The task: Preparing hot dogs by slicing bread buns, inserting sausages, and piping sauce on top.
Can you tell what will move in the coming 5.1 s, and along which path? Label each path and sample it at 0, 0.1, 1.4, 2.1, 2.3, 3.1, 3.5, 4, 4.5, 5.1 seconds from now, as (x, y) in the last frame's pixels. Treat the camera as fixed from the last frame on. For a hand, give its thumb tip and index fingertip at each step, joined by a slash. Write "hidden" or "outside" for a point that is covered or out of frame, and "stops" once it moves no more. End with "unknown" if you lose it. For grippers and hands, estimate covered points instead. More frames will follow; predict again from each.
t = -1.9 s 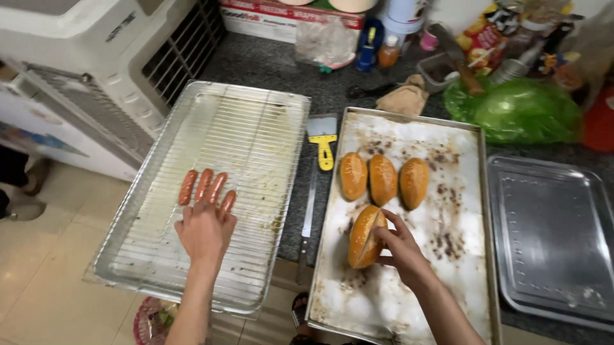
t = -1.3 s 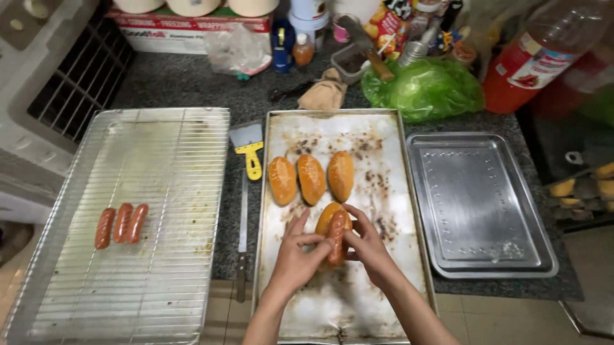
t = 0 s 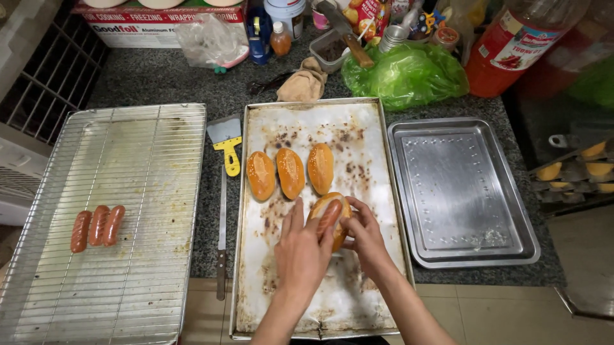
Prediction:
sesame bread bun: (330, 220) (332, 218) (366, 181) stops
sesame bread bun: (320, 169) (320, 169) (320, 169) (319, 168) (300, 173) (208, 235) (195, 236) (212, 237) (240, 232) (259, 219)
reddish sausage: (328, 218) (333, 216) (369, 179) stops
reddish sausage: (113, 224) (113, 224) (113, 224) (113, 224) (113, 224) (113, 224) (113, 224) (130, 221) (229, 228) (260, 223)
left hand: (332, 225)/(324, 213) (331, 224)/(327, 213) (330, 142)/(330, 149) (254, 202)/(256, 190) (281, 205)/(280, 185) (221, 234)/(217, 209) (123, 223)/(116, 220) (144, 226)/(135, 233) (230, 237)/(235, 234) (269, 236)/(264, 220)
right hand: (341, 218)/(343, 198) (343, 215)/(345, 196) (356, 124)/(353, 121) (324, 162)/(343, 154) (312, 178)/(324, 165) (238, 229)/(244, 213) (221, 225)/(236, 213) (238, 225)/(248, 217) (258, 223)/(267, 212) (284, 230)/(283, 210)

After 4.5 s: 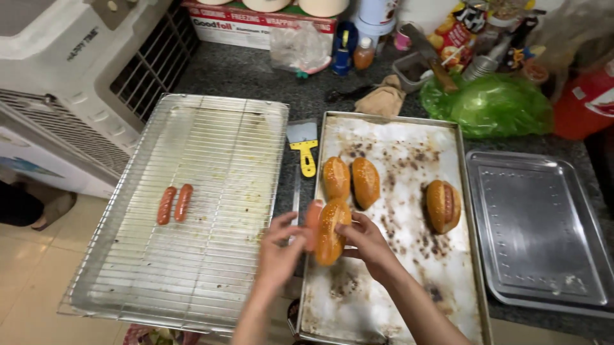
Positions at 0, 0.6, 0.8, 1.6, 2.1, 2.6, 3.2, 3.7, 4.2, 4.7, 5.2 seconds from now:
sesame bread bun: (332, 231) (358, 222) (360, 220) (411, 201) stops
sesame bread bun: (366, 182) (366, 182) (366, 182) (366, 182) (366, 182) (364, 180) (360, 188) (348, 222) (357, 217) (361, 215) (378, 200)
reddish sausage: (313, 225) (355, 225) (356, 223) (411, 200) stops
reddish sausage: (182, 202) (182, 202) (182, 202) (182, 202) (182, 202) (185, 196) (211, 198) (351, 221) (353, 216) (359, 211) (378, 195)
left hand: (305, 235)/(309, 232) (352, 240)/(345, 224) (354, 235)/(342, 221) (401, 201)/(386, 200) (352, 210)/(345, 202) (189, 203)/(181, 205) (216, 202)/(205, 204) (346, 229)/(347, 228) (354, 229)/(347, 212) (341, 218)/(337, 209) (372, 198)/(365, 197)
right hand: (337, 225)/(340, 216) (363, 237)/(359, 217) (362, 233)/(360, 216) (411, 202)/(418, 195) (402, 176)/(403, 165) (366, 169)/(383, 168) (363, 184)/(374, 181) (354, 221)/(350, 210) (364, 226)/(362, 209) (368, 211)/(374, 201) (383, 189)/(388, 186)

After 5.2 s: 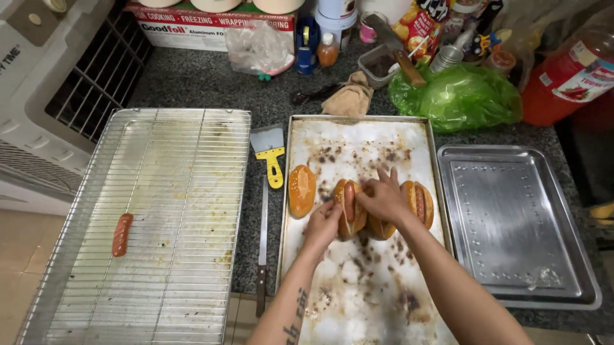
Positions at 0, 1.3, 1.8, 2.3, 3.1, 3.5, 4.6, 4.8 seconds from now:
sesame bread bun: (301, 191) (300, 194) (302, 222) (313, 237) (311, 245) (318, 240) (331, 246) (331, 246)
reddish sausage: (122, 235) (143, 225) (295, 226) (311, 237) (308, 242) (319, 235) (330, 244) (330, 244)
left hand: (344, 204)/(339, 203) (153, 222)/(155, 237) (291, 237)/(294, 234) (314, 251)/(309, 247) (290, 250)/(295, 240) (308, 253)/(298, 239) outside (579, 214)/(573, 181)
right hand: (354, 196)/(361, 190) (290, 184)/(311, 180) (307, 217)/(309, 204) (324, 239)/(321, 215) (319, 238)/(327, 230) (336, 244)/(335, 235) (610, 215)/(564, 191) outside/(580, 177)

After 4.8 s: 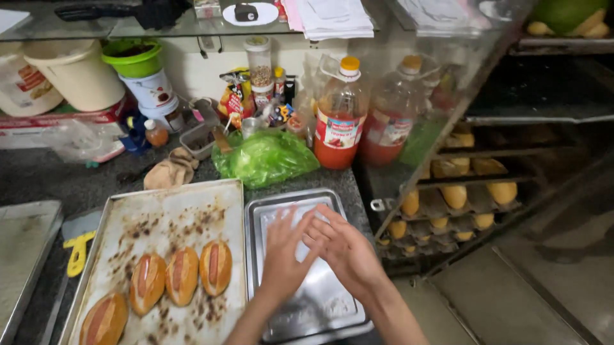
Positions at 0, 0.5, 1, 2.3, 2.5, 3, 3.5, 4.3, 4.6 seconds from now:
clear piping bag of cream-colored sauce: hidden hidden hidden (369, 258) (383, 287) (343, 311) (211, 341) (105, 328) outside
left hand: (319, 241)/(314, 213) (290, 121)/(284, 118) (302, 99)/(304, 100) (369, 236)/(379, 241) (390, 259)/(396, 279) (356, 313)/(353, 306) (210, 286)/(231, 294) (56, 297)/(75, 323) (91, 328)/(104, 317)
right hand: (333, 221)/(315, 209) (330, 170)/(321, 168) (332, 175)/(323, 176) (344, 197)/(341, 220) (374, 199)/(376, 232) (323, 273)/(331, 275) (212, 276)/(204, 262) (134, 340)/(148, 309) (134, 324)/(136, 343)

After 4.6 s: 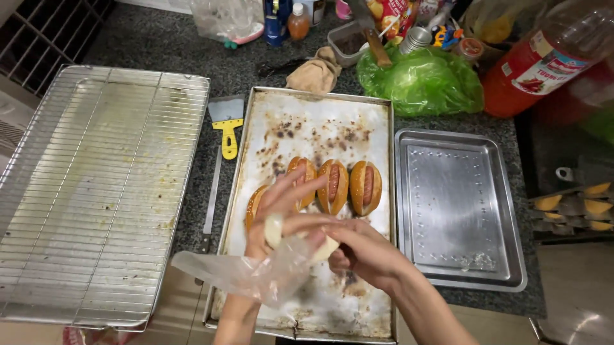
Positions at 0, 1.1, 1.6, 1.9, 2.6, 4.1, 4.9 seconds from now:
clear piping bag of cream-colored sauce: (293, 244) (266, 246) (288, 247) (302, 242) (239, 236) (209, 224) (212, 229)
left hand: (324, 230)/(335, 223) (212, 202)/(237, 241) (246, 213)/(267, 248) (269, 213)/(288, 244) (197, 201)/(219, 233) (204, 218)/(232, 227) (194, 226)/(225, 222)
right hand: (319, 229)/(323, 247) (325, 244)/(322, 248) (336, 245)/(336, 253) (344, 243)/(341, 248) (300, 228)/(297, 233) (302, 221)/(300, 229) (311, 221)/(308, 231)

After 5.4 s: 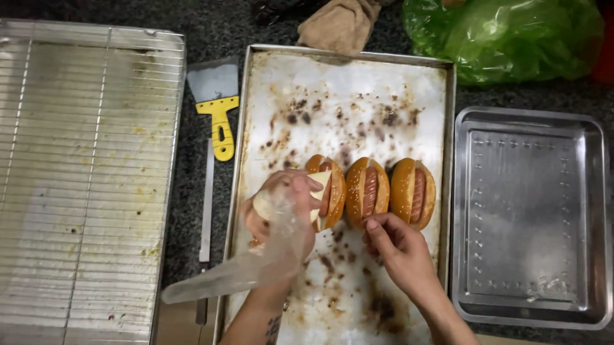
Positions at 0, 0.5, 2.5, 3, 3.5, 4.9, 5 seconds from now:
clear piping bag of cream-colored sauce: (285, 201) (275, 213) (335, 232) (322, 240) (361, 227) (344, 232) (368, 247)
left hand: (284, 181)/(305, 177) (277, 205)/(300, 203) (310, 232)/(343, 225) (320, 224)/(338, 225) (362, 208)/(385, 212) (340, 240)/(346, 231) (368, 230)/(377, 228)
right hand: (371, 221)/(365, 231) (370, 223)/(364, 231) (404, 227)/(395, 236) (410, 225)/(401, 233) (427, 224)/(419, 236) (441, 227)/(432, 236) (441, 227)/(431, 235)

